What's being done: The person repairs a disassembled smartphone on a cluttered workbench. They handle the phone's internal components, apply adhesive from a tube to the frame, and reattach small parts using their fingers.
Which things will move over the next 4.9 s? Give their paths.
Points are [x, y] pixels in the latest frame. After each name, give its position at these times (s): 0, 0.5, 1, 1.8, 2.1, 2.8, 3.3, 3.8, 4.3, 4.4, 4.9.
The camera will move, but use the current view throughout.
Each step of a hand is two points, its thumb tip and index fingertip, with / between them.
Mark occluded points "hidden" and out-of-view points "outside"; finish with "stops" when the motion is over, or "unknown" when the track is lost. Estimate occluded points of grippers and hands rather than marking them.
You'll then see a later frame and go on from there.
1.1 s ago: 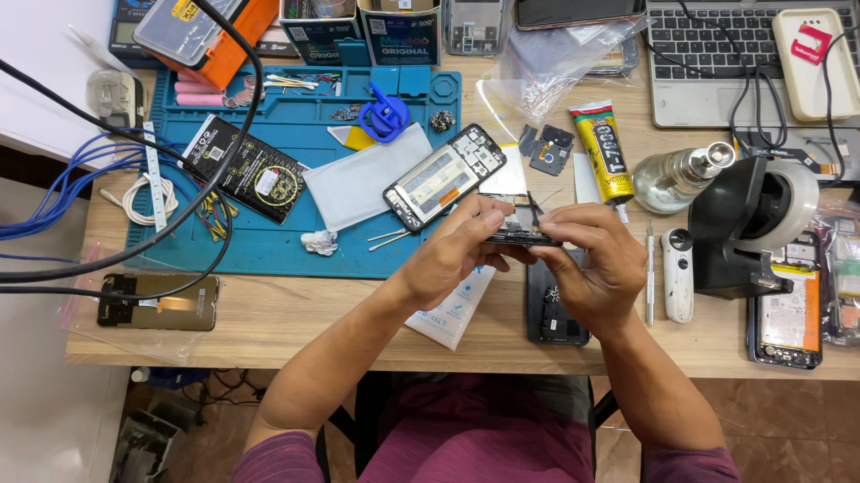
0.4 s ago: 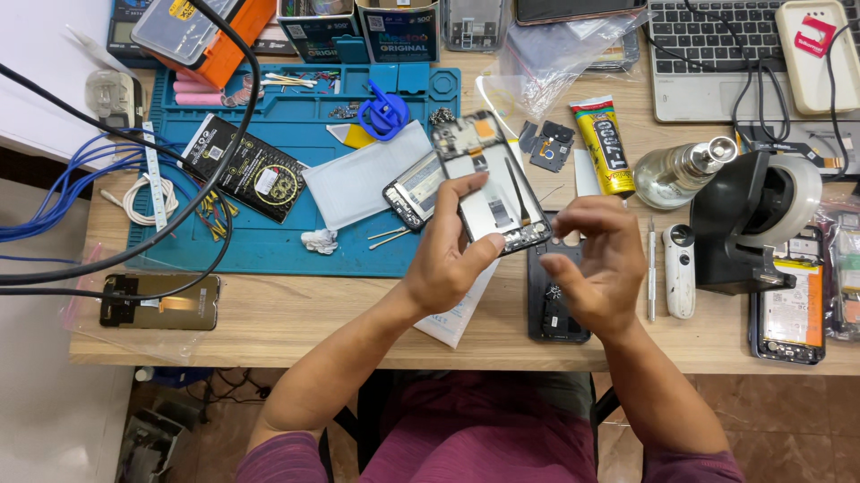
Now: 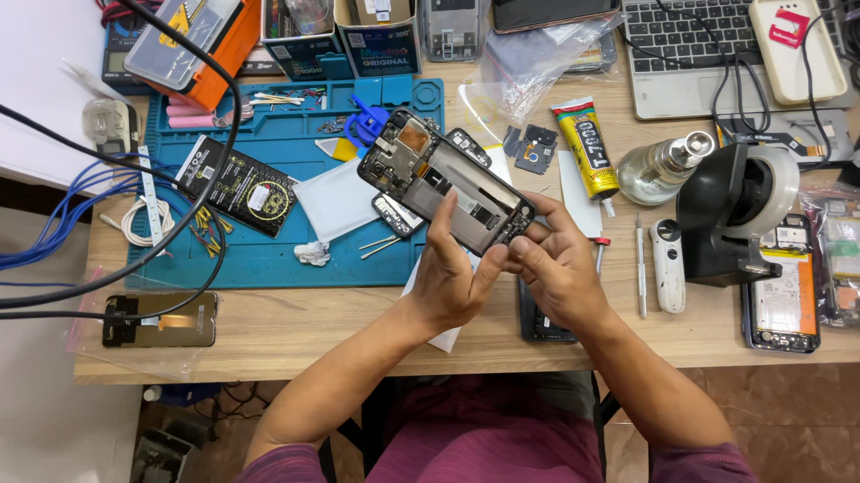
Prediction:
open smartphone chassis with circuit board and flex cable: [446, 184] [495, 223] [493, 288] [482, 283] [481, 281] [483, 282] [493, 283] [501, 299] stops
left hand: [502, 253]/[447, 193] [521, 324]/[524, 253] [468, 227]/[477, 196] [474, 230]/[488, 216] [473, 227]/[489, 212] [475, 230]/[494, 214] [481, 236]/[495, 218] [479, 242]/[486, 214] stops
right hand: [517, 239]/[520, 190] [580, 207]/[585, 169] [542, 232]/[531, 208] [527, 238]/[515, 216] [522, 238]/[512, 217] [522, 235]/[511, 218] [520, 231]/[515, 217] stops

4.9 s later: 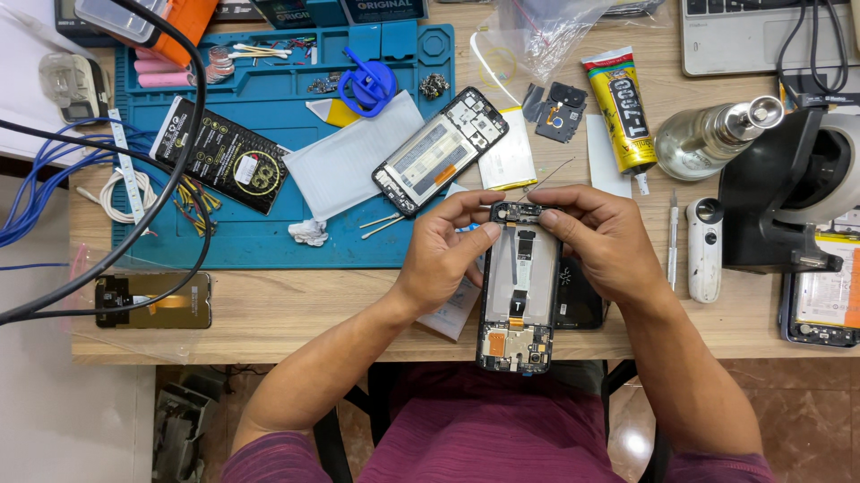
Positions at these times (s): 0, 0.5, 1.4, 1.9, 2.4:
left hand: [495, 228]/[500, 197] [491, 218]/[497, 204] [493, 223]/[493, 216] stops
right hand: [547, 212]/[538, 192] [536, 221]/[528, 199] [528, 230]/[521, 206] stops

